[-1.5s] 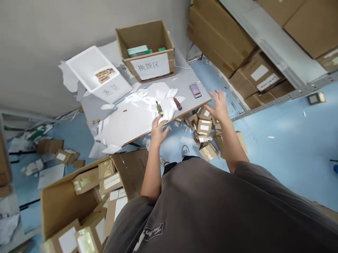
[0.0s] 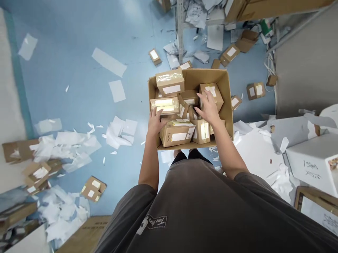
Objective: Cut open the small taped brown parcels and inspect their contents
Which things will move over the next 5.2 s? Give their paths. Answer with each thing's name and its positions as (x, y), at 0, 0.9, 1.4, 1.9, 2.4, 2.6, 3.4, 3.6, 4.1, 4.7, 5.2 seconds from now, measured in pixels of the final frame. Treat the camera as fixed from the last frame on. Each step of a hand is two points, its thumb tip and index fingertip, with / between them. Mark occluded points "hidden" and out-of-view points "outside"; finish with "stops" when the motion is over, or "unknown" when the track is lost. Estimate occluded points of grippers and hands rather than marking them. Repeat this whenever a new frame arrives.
small taped brown parcel: (177, 133) (175, 133) (175, 129) (175, 131) (187, 137) (213, 151) (261, 172) (266, 169) (265, 168) (276, 180) (276, 178)
left hand: (167, 121)/(163, 109) (171, 139)/(169, 127) (172, 135)/(174, 118) (171, 139)/(174, 120) (177, 152)/(188, 128) (196, 160)/(220, 144) (251, 177)/(270, 167) (258, 178)/(271, 162) (252, 174)/(267, 169) (290, 177)/(294, 172) (266, 181)/(279, 179)
right hand: (192, 109)/(195, 92) (179, 142)/(181, 127) (179, 137)/(177, 118) (178, 139)/(174, 120) (191, 155)/(190, 133) (211, 168)/(220, 148) (254, 181)/(274, 174) (261, 181)/(279, 180) (247, 177)/(262, 172) (287, 191)/(298, 186) (270, 188)/(286, 186)

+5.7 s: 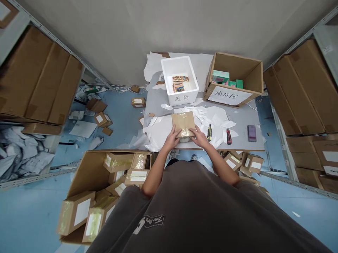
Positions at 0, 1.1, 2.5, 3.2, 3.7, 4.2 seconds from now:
yellow and black utility knife: (209, 132) (209, 132) (209, 132) (209, 132) (192, 115) (184, 118)
left hand: (179, 138)/(181, 130) (178, 132)/(176, 124) (182, 132)/(179, 116) (186, 135)/(176, 120) (186, 134)/(179, 119) (184, 132)/(179, 117)
right hand: (192, 137)/(189, 128) (191, 132)/(190, 123) (196, 129)/(195, 119) (208, 132)/(211, 130) (190, 116)/(191, 114) (182, 118)/(184, 117)

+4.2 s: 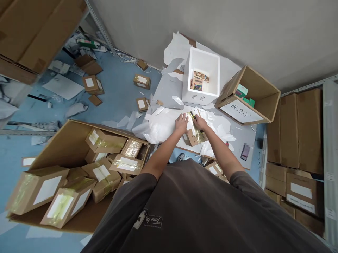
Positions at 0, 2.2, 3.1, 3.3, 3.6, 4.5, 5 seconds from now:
yellow and black utility knife: (195, 119) (210, 149) (217, 149) (217, 151) (216, 147) (213, 149) (215, 143)
left hand: (190, 133)/(190, 116) (188, 132)/(188, 116) (192, 142)/(199, 136) (193, 143)/(200, 134) (196, 145)/(201, 132) (196, 146)/(201, 131) (198, 134)/(201, 123)
right hand: (193, 119)/(194, 118) (202, 146)/(202, 146) (212, 145)/(211, 145) (211, 146)/(210, 146) (210, 139)/(208, 142) (207, 142)/(205, 146) (211, 140)/(208, 141)

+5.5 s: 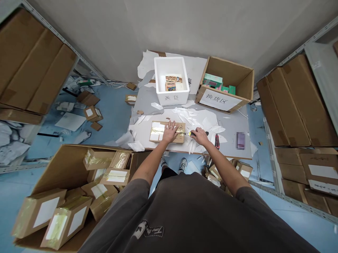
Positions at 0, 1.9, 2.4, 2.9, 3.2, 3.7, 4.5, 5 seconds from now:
yellow and black utility knife: (194, 134) hidden (178, 137) (185, 120) (189, 136) (185, 134) (188, 143) (193, 144)
left hand: (179, 132)/(178, 125) (157, 135)/(152, 133) (157, 142)/(165, 137) (174, 145)/(175, 133) (174, 144)/(175, 133) (173, 144)/(174, 134) (173, 144)/(175, 133) (176, 136)/(175, 125)

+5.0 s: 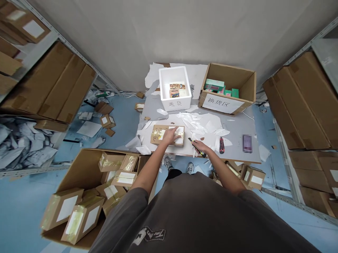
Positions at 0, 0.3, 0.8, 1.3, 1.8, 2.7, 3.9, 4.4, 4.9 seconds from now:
yellow and black utility knife: (197, 147) (194, 139) (195, 136) (195, 135) (196, 134) (201, 142) stops
left hand: (180, 140)/(179, 128) (180, 137)/(178, 125) (178, 135)/(178, 128) (178, 136)/(179, 128) (177, 135)/(178, 128) (178, 135)/(178, 129) (169, 148)/(165, 131) (162, 140)/(164, 139) unknown
right hand: (190, 141)/(193, 145) (191, 137)/(192, 141) (189, 138)/(190, 136) (189, 137)/(189, 135) (189, 136)/(190, 134) (202, 134)/(201, 139) unknown

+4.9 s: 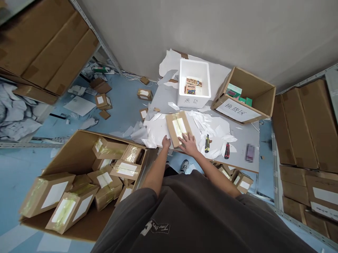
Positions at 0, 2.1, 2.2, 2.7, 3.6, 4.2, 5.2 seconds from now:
small taped brown parcel: (179, 129) (181, 131) (180, 130) (183, 130) (182, 129) (181, 137) (181, 137)
yellow and black utility knife: (207, 143) (180, 125) (182, 128) (196, 146) (206, 153) (199, 142) (205, 150)
right hand: (179, 147)/(178, 138) (179, 133)/(182, 127) (182, 136)/(184, 131) (192, 149)/(192, 146) (204, 149)/(203, 151) (199, 143)/(199, 144) (198, 145)/(199, 149)

